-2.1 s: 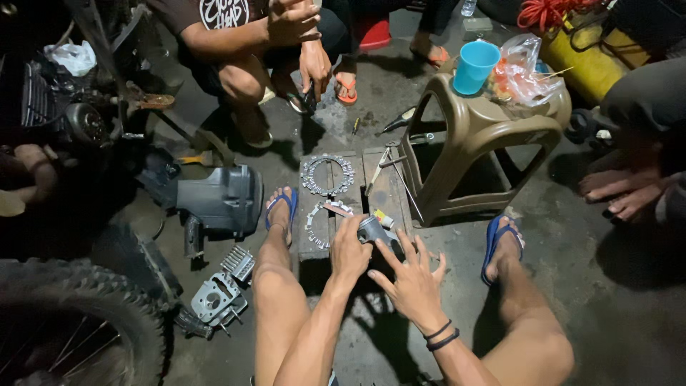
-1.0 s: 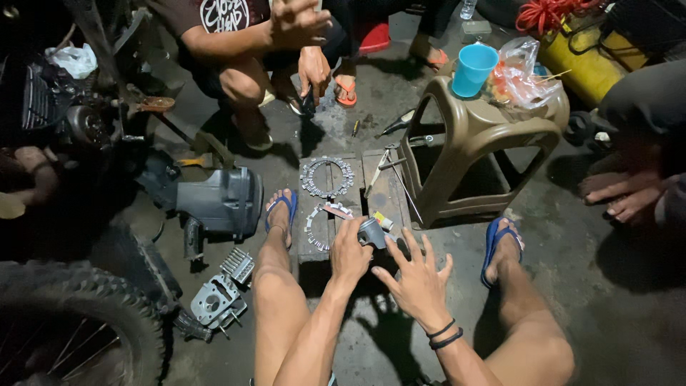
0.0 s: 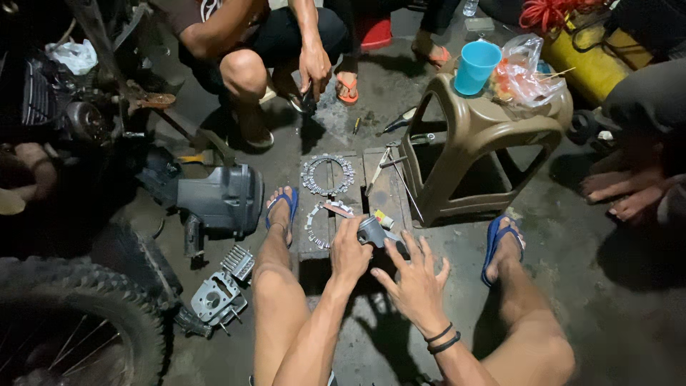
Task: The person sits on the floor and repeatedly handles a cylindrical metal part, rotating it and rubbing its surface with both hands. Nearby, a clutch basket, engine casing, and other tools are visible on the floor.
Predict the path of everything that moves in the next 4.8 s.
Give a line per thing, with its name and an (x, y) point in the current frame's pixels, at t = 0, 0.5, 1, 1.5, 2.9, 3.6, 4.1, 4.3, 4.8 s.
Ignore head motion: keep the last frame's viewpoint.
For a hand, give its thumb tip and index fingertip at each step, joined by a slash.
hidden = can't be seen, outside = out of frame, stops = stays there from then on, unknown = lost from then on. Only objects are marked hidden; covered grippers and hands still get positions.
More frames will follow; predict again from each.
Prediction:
right hand: (375, 273)/(386, 243) (376, 271)/(387, 244) (375, 264)/(390, 242) (372, 265)/(389, 242) (372, 266)/(387, 241) (364, 266)/(385, 235) (369, 264)/(387, 240) stops

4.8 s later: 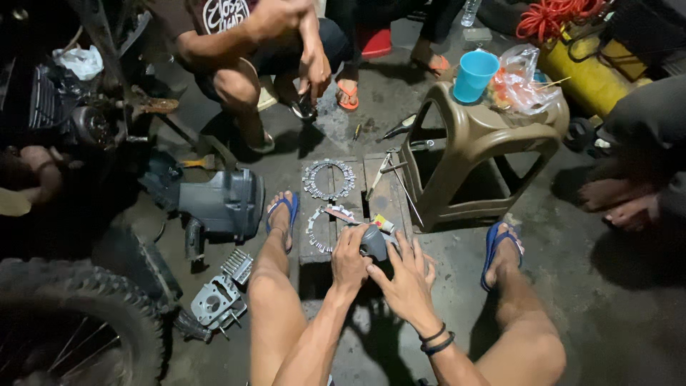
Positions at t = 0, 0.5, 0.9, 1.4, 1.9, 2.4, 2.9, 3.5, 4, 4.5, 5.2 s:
left hand: (363, 258)/(366, 227) (364, 257)/(367, 226) (369, 246)/(369, 227) (364, 256)/(367, 227) (365, 254)/(365, 228) (368, 244)/(368, 226) (361, 254)/(365, 226) (363, 255)/(367, 226) (365, 257)/(367, 226) (370, 246)/(370, 227) (373, 249)/(370, 226)

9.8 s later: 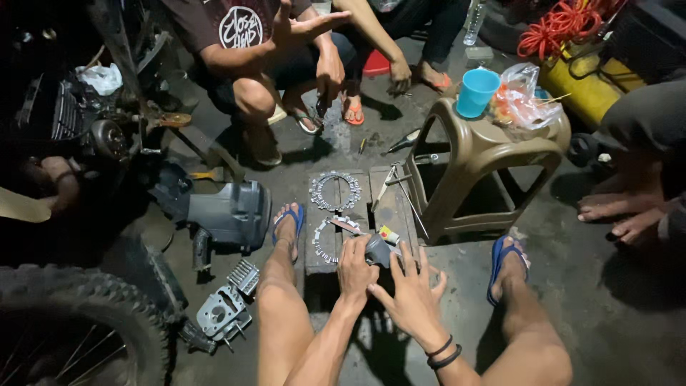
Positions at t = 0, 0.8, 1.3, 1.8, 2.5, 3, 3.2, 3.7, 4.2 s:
right hand: (372, 286)/(391, 255) (376, 277)/(391, 250) (376, 271)/(391, 250) (377, 269)/(389, 249) (377, 271)/(390, 251) (378, 276)/(393, 252) (379, 274)/(392, 250) (377, 274)/(392, 253) (377, 280)/(394, 257)

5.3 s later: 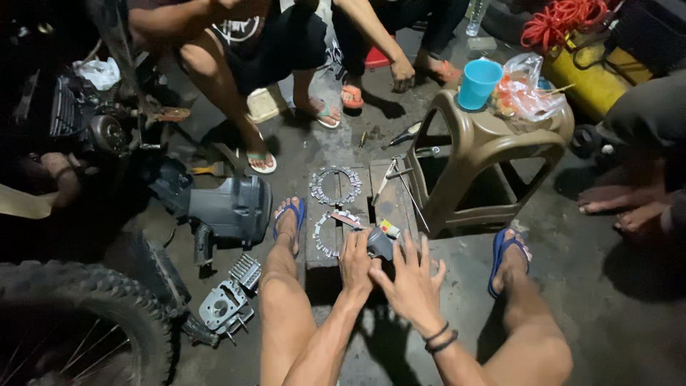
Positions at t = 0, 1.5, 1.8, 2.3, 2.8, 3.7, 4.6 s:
right hand: (373, 268)/(394, 243) (375, 268)/(382, 242) (372, 266)/(381, 240) (375, 266)/(382, 238) (367, 275)/(375, 247) stops

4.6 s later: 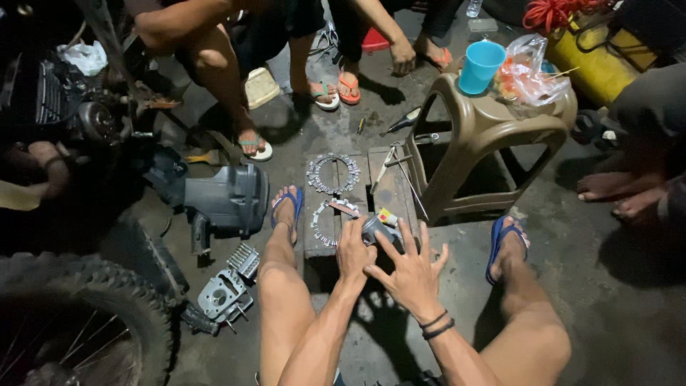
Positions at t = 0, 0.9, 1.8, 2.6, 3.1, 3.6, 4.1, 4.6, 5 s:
left hand: (368, 244)/(367, 218) (369, 244)/(370, 217) (374, 239)/(382, 214) stops
right hand: (367, 268)/(377, 236) (368, 262)/(380, 229) (376, 265)/(387, 234) (375, 259)/(388, 231) (380, 265)/(389, 240) (378, 266)/(389, 236) (380, 263)/(390, 233) (381, 278)/(391, 245) (379, 275)/(389, 246)

